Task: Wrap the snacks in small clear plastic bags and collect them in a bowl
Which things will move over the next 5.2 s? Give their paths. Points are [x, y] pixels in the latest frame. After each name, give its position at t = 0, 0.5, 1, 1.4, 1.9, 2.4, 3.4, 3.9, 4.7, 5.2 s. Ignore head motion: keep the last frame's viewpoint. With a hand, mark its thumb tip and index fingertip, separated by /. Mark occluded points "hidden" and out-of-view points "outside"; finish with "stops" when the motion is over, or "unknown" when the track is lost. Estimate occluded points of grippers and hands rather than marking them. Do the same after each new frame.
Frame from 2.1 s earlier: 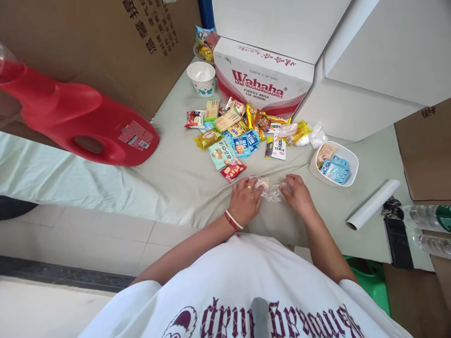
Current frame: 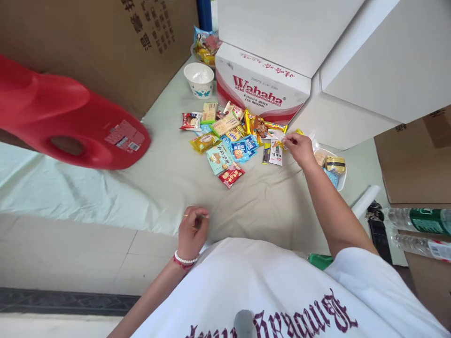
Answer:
small clear plastic bag: [278, 136] [262, 197] [264, 195] [258, 197] [262, 200] [259, 201] [262, 200] [250, 202] [252, 210] [249, 192]
left hand: [210, 215]/[210, 214] [259, 198]/[254, 201] [252, 200]/[244, 203] [244, 199]/[236, 202] [242, 205]/[233, 208] [234, 199]/[231, 203] [231, 188]/[225, 193] [238, 196]/[235, 188] [239, 192]/[239, 204] [234, 194]/[236, 204]
right hand: [282, 142]/[283, 144] [271, 199]/[271, 198] [282, 198]/[281, 198] [270, 198]/[270, 199] [284, 195]/[282, 193] [242, 197]/[237, 197] [261, 225]/[256, 226] [252, 193]/[253, 193] [260, 206]/[257, 202] [255, 184]/[265, 172]

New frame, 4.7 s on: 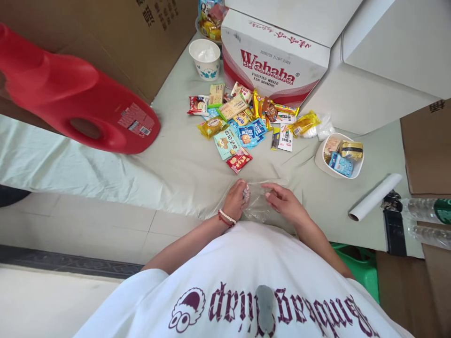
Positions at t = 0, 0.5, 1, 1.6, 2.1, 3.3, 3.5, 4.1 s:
small clear plastic bag: [259, 195] [257, 178] [256, 176] [262, 180] [256, 180] [271, 185] [280, 181] [272, 193]
left hand: [246, 177]/[246, 188] [241, 178]/[244, 189] [249, 169]/[241, 166] [245, 165]/[244, 174] [240, 169]/[239, 178] [243, 194]/[252, 176] [249, 182]/[252, 172] [253, 207]/[254, 179]
right hand: [268, 191]/[265, 187] [263, 170]/[273, 158] [262, 171]/[262, 167] [285, 179]/[285, 179] [269, 175]/[269, 178] [298, 191]/[296, 178] [275, 203]/[266, 193] [259, 129]/[265, 128]

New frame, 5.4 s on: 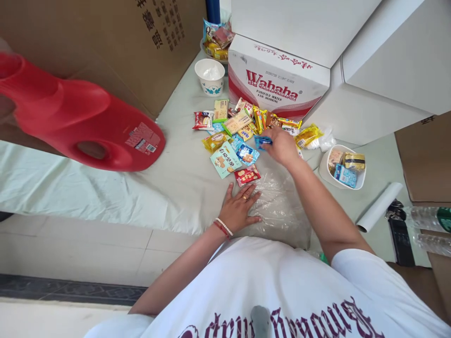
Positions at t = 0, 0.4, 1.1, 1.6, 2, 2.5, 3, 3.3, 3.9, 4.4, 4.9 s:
small clear plastic bag: [279, 205] [279, 205] [279, 205] [279, 205] [279, 205] [274, 198] [274, 193] [276, 196] [276, 199] [277, 200] [280, 199]
blue snack packets: [263, 142] [257, 147] [243, 154] [274, 197] [274, 202] [277, 202] [277, 202] [276, 201] [273, 198] [275, 199] [280, 199]
left hand: [261, 219]/[261, 193] [261, 218]/[261, 193] [261, 219]/[260, 193] [259, 220]/[256, 187] [246, 219]/[255, 202] [246, 210]/[247, 211] [247, 199]/[262, 192] [250, 200]/[264, 194] [245, 192]/[247, 192] [255, 196]/[251, 193] [271, 202]/[277, 197]
right hand: [261, 146]/[258, 140] [260, 150]/[254, 136] [241, 158]/[243, 151] [279, 201]/[276, 198] [287, 215]/[279, 199] [301, 216]/[294, 216] [273, 171]/[272, 163] [276, 182]/[274, 184] [275, 212]/[260, 207] [272, 214]/[259, 209] [283, 208]/[275, 201]

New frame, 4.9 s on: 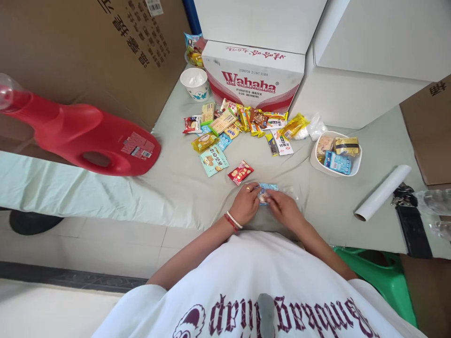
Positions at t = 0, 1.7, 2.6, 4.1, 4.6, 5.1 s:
small clear plastic bag: [271, 192] hidden [337, 162] stops
blue snack packets: [267, 192] hidden [337, 162] stops
small clear plastic bag: [316, 124] [316, 124] [313, 122] [264, 189] [253, 194] [271, 198]
left hand: [259, 195]/[265, 190] [222, 204]/[218, 199] [214, 209]/[219, 207] [249, 180]/[249, 185] [243, 177]/[244, 183] [253, 190]/[249, 193]

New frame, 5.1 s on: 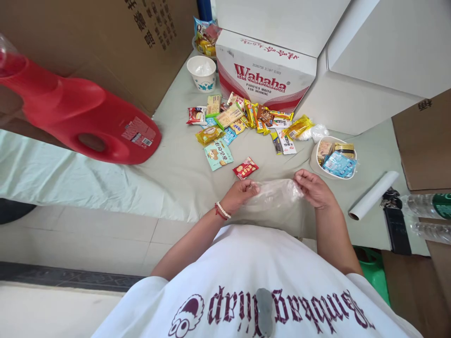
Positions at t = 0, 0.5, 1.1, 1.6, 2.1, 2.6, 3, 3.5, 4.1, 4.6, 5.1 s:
small clear plastic bag: [276, 194] [270, 186] [276, 194] [279, 203] [265, 192] [255, 187] [263, 186] [281, 192] stops
white snack packets: [287, 142] [287, 142] [287, 142] [287, 142] [287, 142] [287, 142] [287, 142] [287, 142] [283, 136] [283, 128] [272, 123]
left hand: [261, 185]/[255, 189] [251, 176]/[259, 183] [255, 188]/[253, 182] [265, 181]/[266, 188] [242, 176]/[248, 169] [238, 176]/[244, 169] [240, 176]/[249, 170] [256, 188]/[251, 175] [265, 205]/[267, 189] [263, 204]/[267, 190] unknown
right hand: [298, 175]/[296, 176] [283, 188]/[277, 176] [302, 202]/[302, 202] [302, 215]/[298, 212] [281, 184]/[280, 187] [266, 190]/[265, 186] [271, 190]/[267, 191] [305, 185]/[303, 188] [283, 145]/[292, 144] [288, 141]/[294, 133] [277, 135]/[278, 121]

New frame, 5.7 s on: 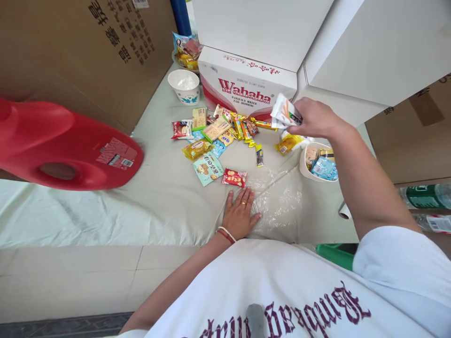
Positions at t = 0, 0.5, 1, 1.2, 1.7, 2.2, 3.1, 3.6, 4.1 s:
small clear plastic bag: [276, 199] [276, 199] [276, 201] [275, 202] [270, 189] [267, 197] [284, 203] [275, 198] [279, 194]
white snack packets: [285, 113] [265, 202] [273, 202] [273, 202] [273, 202] [269, 200] [278, 201] [273, 197] [276, 191]
left hand: [261, 214]/[255, 192] [257, 214]/[250, 189] [244, 238]/[250, 217] [243, 232]/[250, 208] [251, 188]/[244, 187] [250, 187]/[245, 188] [273, 201]/[272, 199] [270, 198]/[264, 193] [274, 198]/[267, 195]
right hand: [287, 135]/[289, 119] [271, 209]/[267, 195] [290, 241]/[284, 235] [296, 228]/[292, 231] [289, 181]/[287, 177] [271, 194]/[264, 193] [298, 205]/[297, 204] [275, 198]/[271, 197] [294, 196]/[288, 192]

